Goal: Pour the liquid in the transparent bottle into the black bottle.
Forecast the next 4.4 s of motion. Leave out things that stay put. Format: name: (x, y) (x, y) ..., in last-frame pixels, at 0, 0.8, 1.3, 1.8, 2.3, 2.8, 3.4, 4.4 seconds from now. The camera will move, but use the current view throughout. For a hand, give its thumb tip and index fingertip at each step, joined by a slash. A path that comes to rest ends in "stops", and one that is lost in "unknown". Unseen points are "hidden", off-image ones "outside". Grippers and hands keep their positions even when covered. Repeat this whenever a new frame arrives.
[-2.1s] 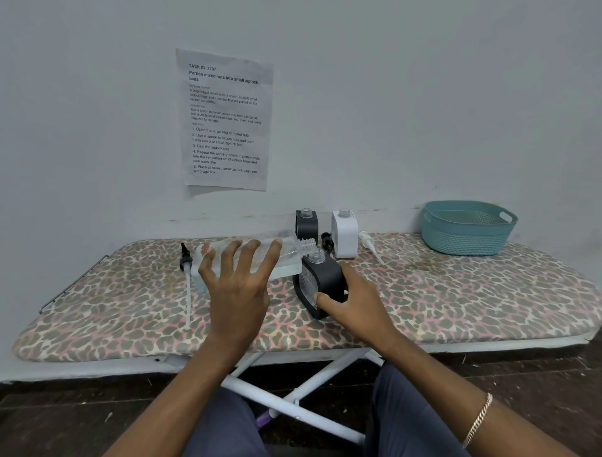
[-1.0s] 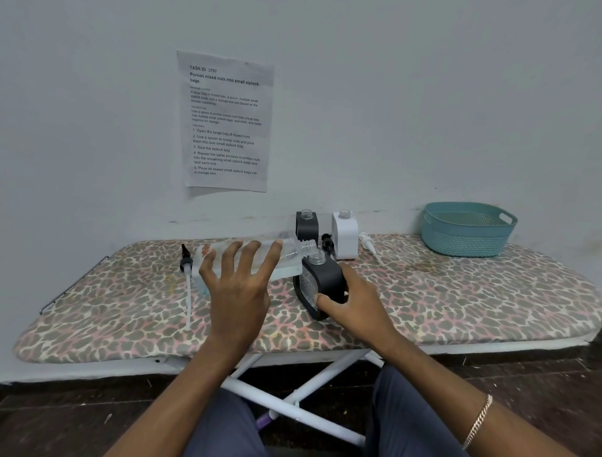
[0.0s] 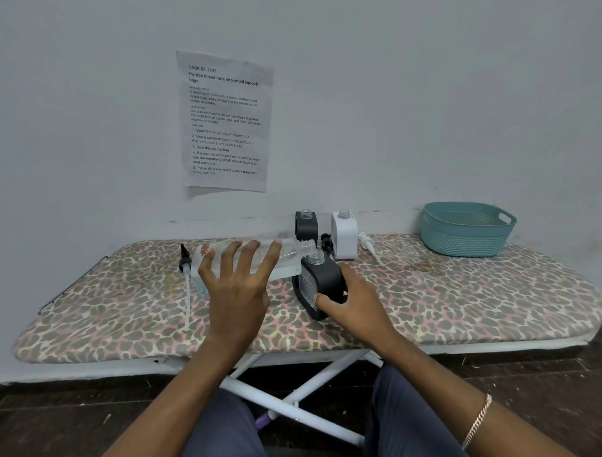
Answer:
transparent plastic bottle: (251, 262) (252, 262) (252, 261) (251, 261) (252, 261) (252, 261) (255, 255) (227, 257)
left hand: (239, 283)/(266, 242) (240, 284)/(265, 242) (239, 284)/(265, 242) (239, 285)/(265, 242) (239, 284)/(266, 242) (240, 283)/(267, 242) (255, 277)/(246, 237) (255, 262)/(195, 232)
right hand: (316, 294)/(322, 272) (318, 294)/(323, 271) (317, 294)/(323, 272) (317, 294)/(323, 272) (317, 293)/(323, 270) (317, 294)/(323, 275) (317, 293)/(324, 271) (303, 296)/(318, 267)

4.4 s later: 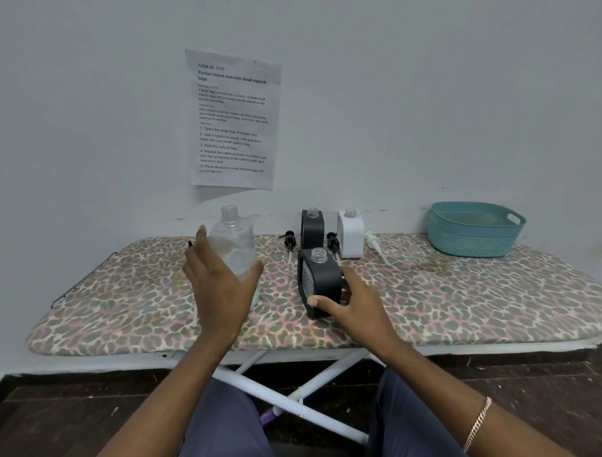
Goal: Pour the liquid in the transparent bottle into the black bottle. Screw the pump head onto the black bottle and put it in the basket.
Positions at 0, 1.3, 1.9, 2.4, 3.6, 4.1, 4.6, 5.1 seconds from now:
black square dispenser bottle: (320, 282) (306, 280) stops
black pump head: (289, 241) (289, 241) (289, 241) (287, 241) (307, 187) (301, 236) (302, 248) (302, 247)
left hand: (262, 259)/(204, 229) (316, 297)/(297, 264) (308, 295)/(295, 277) (308, 296)/(294, 283) stops
right hand: (309, 294)/(324, 265) (333, 212)/(327, 200) (276, 229)/(288, 221) (281, 241)/(286, 233) (315, 193)/(316, 186) (305, 244)/(311, 242) (300, 262)/(312, 252) (311, 264)/(302, 248)

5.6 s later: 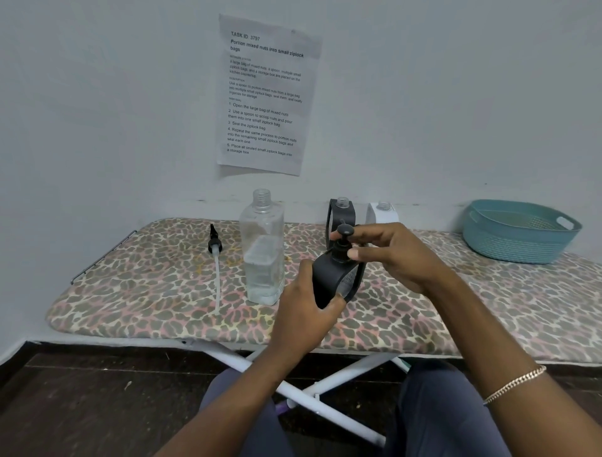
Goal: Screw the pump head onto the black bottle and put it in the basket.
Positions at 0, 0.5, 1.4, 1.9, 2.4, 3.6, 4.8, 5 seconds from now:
black square dispenser bottle: (338, 278) (337, 278) (338, 278) (337, 278) (336, 279) (485, 212) (543, 213) (537, 217)
black pump head: (343, 240) (343, 239) (343, 240) (344, 241) (344, 241) (496, 159) (553, 189) (547, 196)
left hand: (342, 293)/(323, 278) (342, 293)/(323, 275) (341, 291)/(322, 276) (342, 293)/(324, 274) (343, 292)/(325, 272) (466, 219)/(459, 189) (525, 224)/(536, 204) (521, 222)/(532, 210)
right hand: (349, 255)/(337, 235) (328, 252)/(338, 241) (343, 255)/(330, 238) (340, 256)/(335, 234) (341, 255)/(337, 235) (516, 195)/(500, 181) (541, 207)/(566, 212) (535, 213)/(562, 216)

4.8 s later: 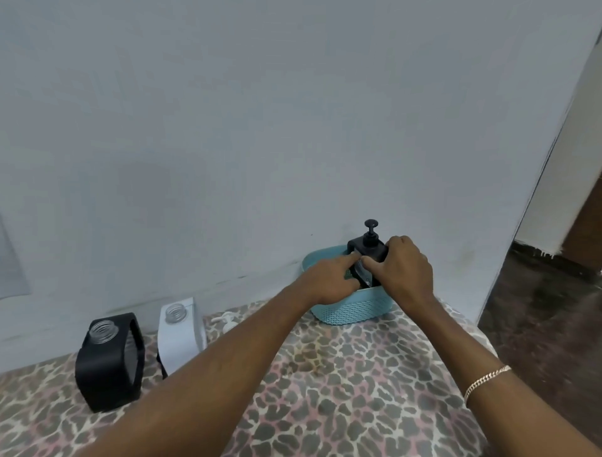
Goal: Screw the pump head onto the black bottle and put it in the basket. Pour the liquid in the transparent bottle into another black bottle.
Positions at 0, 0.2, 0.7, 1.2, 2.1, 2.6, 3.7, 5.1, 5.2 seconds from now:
black pump head: (371, 234) (368, 241) (375, 247) (374, 245) (372, 251) stops
black square dispenser bottle: (110, 363) (110, 363) (110, 363) (110, 363) (110, 363) (110, 363) (107, 360) outside outside
left hand: (354, 280)/(361, 251) (351, 277)/(360, 258) (356, 278)/(363, 260) (356, 279)/(354, 270) (192, 429)/(179, 359) outside outside outside outside
right hand: (364, 256)/(387, 257) (362, 262)/(386, 259) (366, 267)/(392, 268) (363, 269)/(389, 267) (214, 384)/(250, 329) outside/(102, 411) (74, 384)/(118, 365) outside outside

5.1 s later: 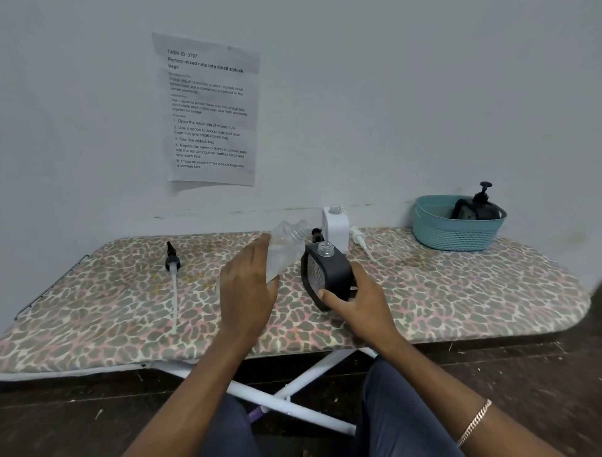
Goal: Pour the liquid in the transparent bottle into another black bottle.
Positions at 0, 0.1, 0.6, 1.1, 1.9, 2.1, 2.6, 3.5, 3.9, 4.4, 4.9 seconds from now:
transparent plastic bottle: (275, 256) (276, 258) (267, 260) (263, 259) (260, 255) stops
left hand: (272, 275)/(264, 237) (271, 281)/(266, 239) (259, 285)/(269, 239) (255, 283)/(269, 237) (248, 278)/(271, 234) stops
right hand: (320, 289)/(333, 264) (320, 291)/(332, 265) (318, 294)/(331, 269) (317, 295)/(328, 269) (318, 295)/(329, 264) (320, 297)/(329, 268) stops

